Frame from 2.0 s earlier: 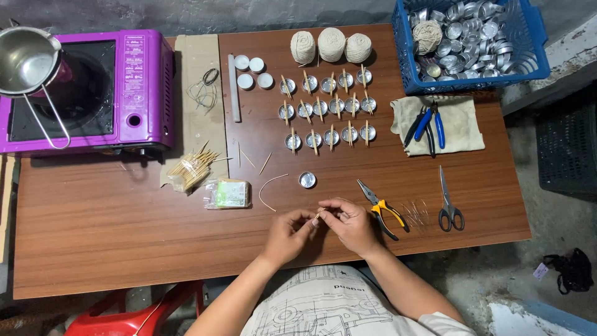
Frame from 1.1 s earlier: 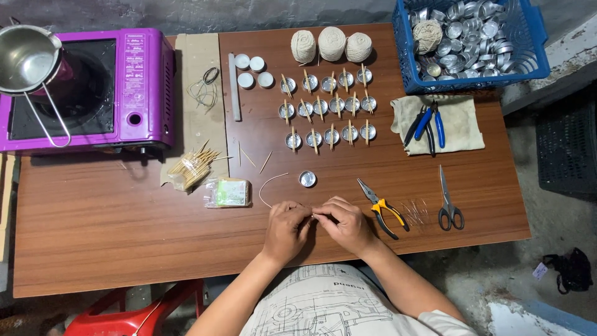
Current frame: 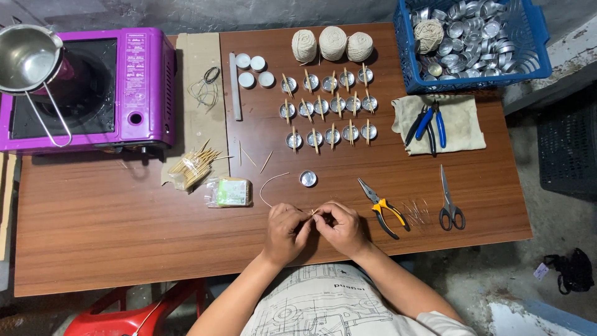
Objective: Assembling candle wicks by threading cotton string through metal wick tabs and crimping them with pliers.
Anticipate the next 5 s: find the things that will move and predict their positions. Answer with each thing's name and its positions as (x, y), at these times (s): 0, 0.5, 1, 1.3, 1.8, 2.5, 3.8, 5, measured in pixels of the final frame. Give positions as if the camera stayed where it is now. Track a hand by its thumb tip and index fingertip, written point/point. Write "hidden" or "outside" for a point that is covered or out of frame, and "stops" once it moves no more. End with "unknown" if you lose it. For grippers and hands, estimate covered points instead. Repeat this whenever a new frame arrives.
small wooden stick wick holder: (313, 214) (317, 214) (314, 216) (313, 221) (315, 216) (314, 216) (259, 201) (303, 208)
length of cotton wick string: (263, 185) (263, 185) (263, 185) (263, 185) (263, 185) (263, 185) (266, 183) (298, 191)
left hand: (309, 220)/(310, 217) (312, 217)/(313, 216) (311, 217)/(313, 220) (313, 222)/(311, 229) (313, 220)/(313, 225) (313, 217)/(313, 224) (258, 202)/(264, 205) (300, 214)/(303, 214)
right hand: (316, 215)/(318, 215) (323, 212)/(310, 206) (316, 214)/(313, 211) (315, 220)/(311, 218) (316, 215)/(313, 215) (316, 213)/(313, 214) (354, 227)/(355, 229) (315, 198)/(312, 201)

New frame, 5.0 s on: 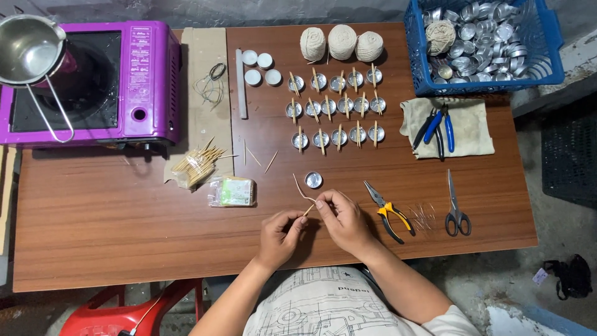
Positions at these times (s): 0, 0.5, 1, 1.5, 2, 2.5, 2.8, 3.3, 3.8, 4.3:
length of cotton wick string: (303, 194) (302, 197) (301, 198) (303, 202) (302, 210) (306, 215) (307, 222) (308, 223) (306, 215) (306, 222)
right hand: (321, 202)/(318, 204) (315, 210)/(315, 213) (314, 216)/(316, 221) (310, 215)/(314, 221) (306, 217)/(309, 223) (307, 211)/(300, 212) (306, 211)/(299, 213) (305, 209)/(299, 212) (307, 209)/(299, 209) (307, 215)/(303, 215)

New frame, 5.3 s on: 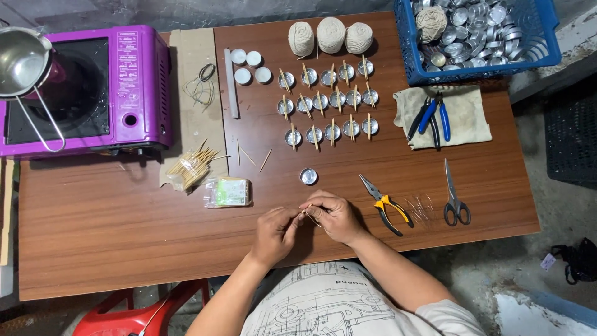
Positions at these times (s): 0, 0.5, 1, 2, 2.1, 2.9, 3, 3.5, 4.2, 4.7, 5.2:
small wooden stick wick holder: (303, 212) (293, 203) (291, 202) (291, 201) (291, 201) (291, 201) (291, 201) (290, 200) (291, 202) (292, 203) (298, 208)
black-handled scissors: (453, 198) (453, 198) (455, 198) (337, 237) (329, 240) (319, 233) (319, 233) (318, 234) (458, 180) (445, 182) (446, 182)
left hand: (302, 216)/(307, 215) (291, 210)/(293, 220) (289, 209)/(292, 215) (288, 208)/(293, 211) (289, 208)/(294, 211) (289, 208)/(294, 212) (289, 207)/(294, 211) (288, 207)/(293, 210) (289, 210)/(294, 211) (290, 210)/(295, 212) (296, 211)/(300, 213)
right hand: (304, 206)/(302, 210) (446, 188)/(450, 177) (453, 217)/(463, 197) (338, 258)/(327, 248) (332, 261)/(323, 257) (323, 245)/(311, 249) (323, 246)/(312, 249) (317, 249)/(314, 251) (451, 196)/(465, 183) (444, 201)/(450, 196) (337, 199)/(335, 189)

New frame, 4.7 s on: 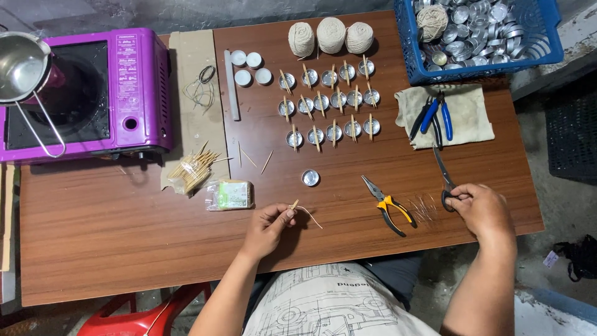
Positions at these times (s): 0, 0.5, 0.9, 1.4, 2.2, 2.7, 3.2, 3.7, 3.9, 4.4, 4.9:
small wooden stick wick holder: (294, 205) (300, 210) (311, 212) (316, 211) stops
thin copper wire: (423, 208) (423, 208) (413, 200) (396, 189) stops
left hand: (292, 212)/(297, 214) (298, 213)/(302, 215) (309, 216)/(312, 218) (313, 216)/(315, 218) stops
right hand: (447, 201)/(452, 196) (339, 200)/(336, 190) (335, 202)/(333, 202) (331, 204)/(330, 206) (329, 208)/(326, 208) (329, 207)/(326, 209) (327, 208)/(325, 209) (323, 211)/(321, 211) stops

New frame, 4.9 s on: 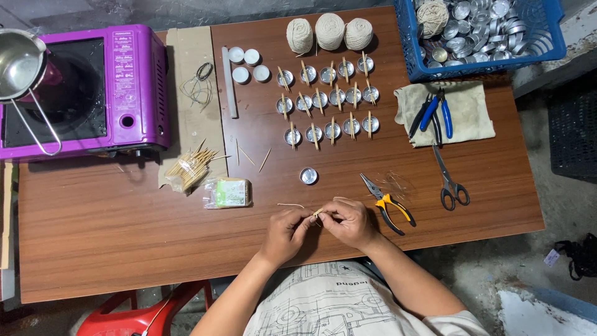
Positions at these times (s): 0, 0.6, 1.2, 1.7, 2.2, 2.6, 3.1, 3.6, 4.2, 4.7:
black-handled scissors: (448, 181) (448, 181) (448, 181) (448, 181) (448, 181) (450, 181) (453, 188) (430, 217) (353, 256) (351, 251)
right hand: (319, 213)/(321, 214) (323, 212)/(322, 215) (323, 212)/(323, 214) (326, 212)/(325, 215) (333, 216)/(329, 203) (451, 197)/(456, 177) (458, 207)/(462, 184) (416, 234)/(419, 209) (352, 285)/(347, 267) (349, 274)/(343, 263)

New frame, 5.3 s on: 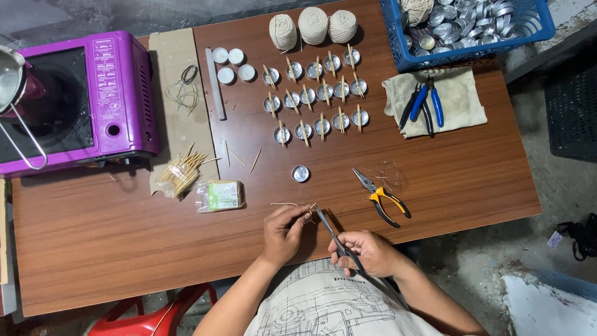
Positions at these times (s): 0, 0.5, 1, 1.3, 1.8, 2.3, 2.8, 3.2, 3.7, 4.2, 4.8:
small wooden stick wick holder: (312, 209) (312, 208) (313, 208) (311, 209) (308, 208) (306, 208) (301, 206) stops
black-handled scissors: (339, 244) (341, 243) (340, 241) (340, 241) (448, 180) (444, 176) stops
yellow and black needle-nose pliers: (378, 193) (378, 193) (378, 193) (378, 193) (378, 193) (378, 193) (378, 193) (382, 195) (404, 206) (385, 202) (389, 206)
thin copper wire: (388, 175) (388, 175) (388, 175) (388, 175) (388, 175) (388, 175) (388, 175) (384, 179) (398, 182) (369, 177) (371, 191)
left hand: (307, 214)/(310, 208) (307, 215)/(311, 208) (307, 215)/(311, 208) (307, 215)/(310, 208) (306, 214)/(308, 207) (305, 214)/(308, 208) (299, 212)/(300, 205) stops
right hand: (335, 263)/(333, 255) (333, 263)/(334, 254) (333, 258)/(335, 253) (332, 260)/(334, 252) (434, 191)/(453, 187) (444, 194)/(442, 195) (394, 211)/(399, 200) (385, 211)/(394, 207) (424, 215)/(425, 220) (406, 205)/(404, 220) (411, 207)/(424, 225)

